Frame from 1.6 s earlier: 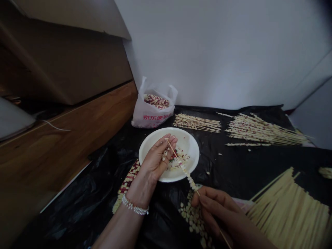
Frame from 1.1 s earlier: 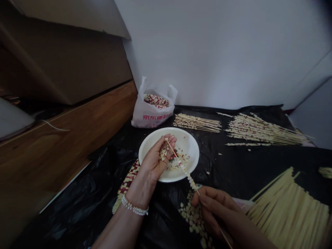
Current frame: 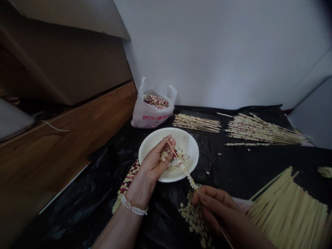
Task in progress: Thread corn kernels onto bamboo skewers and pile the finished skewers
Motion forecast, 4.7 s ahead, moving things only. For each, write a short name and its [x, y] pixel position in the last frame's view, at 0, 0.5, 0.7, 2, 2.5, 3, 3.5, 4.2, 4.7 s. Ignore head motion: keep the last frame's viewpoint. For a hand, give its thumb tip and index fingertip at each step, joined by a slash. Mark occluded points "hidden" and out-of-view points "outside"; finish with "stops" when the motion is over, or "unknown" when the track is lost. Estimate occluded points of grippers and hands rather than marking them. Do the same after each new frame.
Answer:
handful of white and red corn kernels: [165, 153] [167, 155] [171, 158] [164, 152] [162, 151] stops
left hand: [167, 140]/[170, 136] [172, 141]/[173, 140] [178, 145]/[179, 143] [167, 146]/[167, 138] [165, 147]/[164, 135] [164, 143]/[165, 135] stops

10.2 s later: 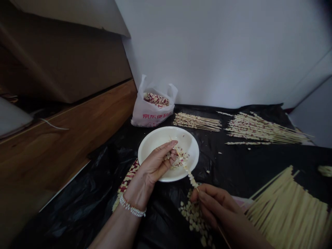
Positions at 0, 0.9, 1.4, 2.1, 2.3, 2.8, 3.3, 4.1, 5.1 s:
handful of white and red corn kernels: [168, 156] [165, 152] [163, 150] [161, 151] [161, 151] [161, 151] [162, 152] [166, 152] [163, 146]
right hand: [195, 192]/[192, 200] [198, 191]/[194, 202] [197, 192]/[192, 206] [195, 194]/[191, 207] [195, 193]/[191, 207] [195, 194]/[192, 206] [195, 194]/[192, 206] [197, 189]/[192, 199] [197, 193]/[193, 204]

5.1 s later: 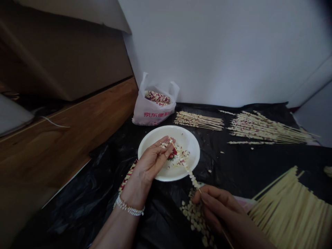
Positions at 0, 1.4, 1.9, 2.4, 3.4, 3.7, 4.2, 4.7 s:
left hand: [168, 150]/[166, 134] [164, 142]/[161, 132] [165, 141]/[161, 129] [167, 143]/[162, 131] [165, 138]/[168, 136] [166, 138]/[169, 137] [166, 140]/[172, 137] [168, 146]/[168, 133]

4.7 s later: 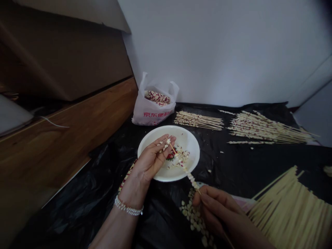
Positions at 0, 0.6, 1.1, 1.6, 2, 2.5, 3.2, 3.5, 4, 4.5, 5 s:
handful of white and red corn kernels: [162, 146] [161, 147] [162, 146] [161, 147] [162, 147] [162, 151] [163, 152] [165, 152] [170, 153] [165, 147] [163, 147]
left hand: [167, 145]/[167, 133] [162, 142]/[166, 134] [165, 142]/[164, 131] [165, 141]/[165, 133] [166, 142]/[165, 134] [164, 139]/[167, 136] [167, 139]/[170, 139] [169, 140]/[172, 139] [173, 141]/[177, 140] [167, 145]/[168, 135] [162, 146]/[166, 136]
right hand: [199, 194]/[196, 206] [199, 194]/[195, 207] [198, 193]/[194, 207] [199, 194]/[196, 208] [198, 194]/[195, 207] [198, 195]/[195, 206] [197, 193]/[193, 204] [196, 189]/[192, 202] [197, 184]/[193, 195] [200, 191]/[195, 201] [200, 192]/[196, 203]

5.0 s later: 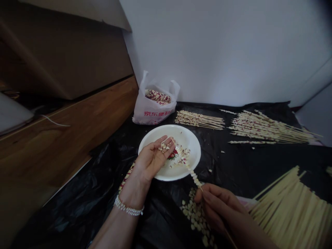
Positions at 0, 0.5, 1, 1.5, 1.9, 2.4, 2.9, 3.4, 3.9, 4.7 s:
bamboo skewer threaded with corn kernels: [200, 186] [200, 186] [199, 188] [198, 189] [197, 190] [197, 191] [194, 196] [194, 196] [194, 196] [211, 183]
handful of white and red corn kernels: [164, 147] [162, 147] [163, 144] [159, 142] [158, 142] [160, 144] [161, 145] [162, 147] [162, 147] hidden
left hand: [163, 145]/[167, 135] [159, 135]/[166, 132] [165, 142]/[165, 131] [166, 141]/[164, 130] [167, 142]/[163, 130] [162, 139]/[163, 130] [147, 131]/[165, 129] [149, 132]/[167, 130] [152, 134]/[165, 130] [191, 162]/[192, 158]
right hand: [201, 191]/[197, 203] [200, 191]/[196, 203] [199, 193]/[196, 206] [197, 193]/[195, 206] [198, 194]/[195, 209] [198, 197]/[196, 212] [195, 198]/[192, 218] [194, 198]/[193, 218] [194, 197]/[192, 218] [210, 184]/[207, 197]

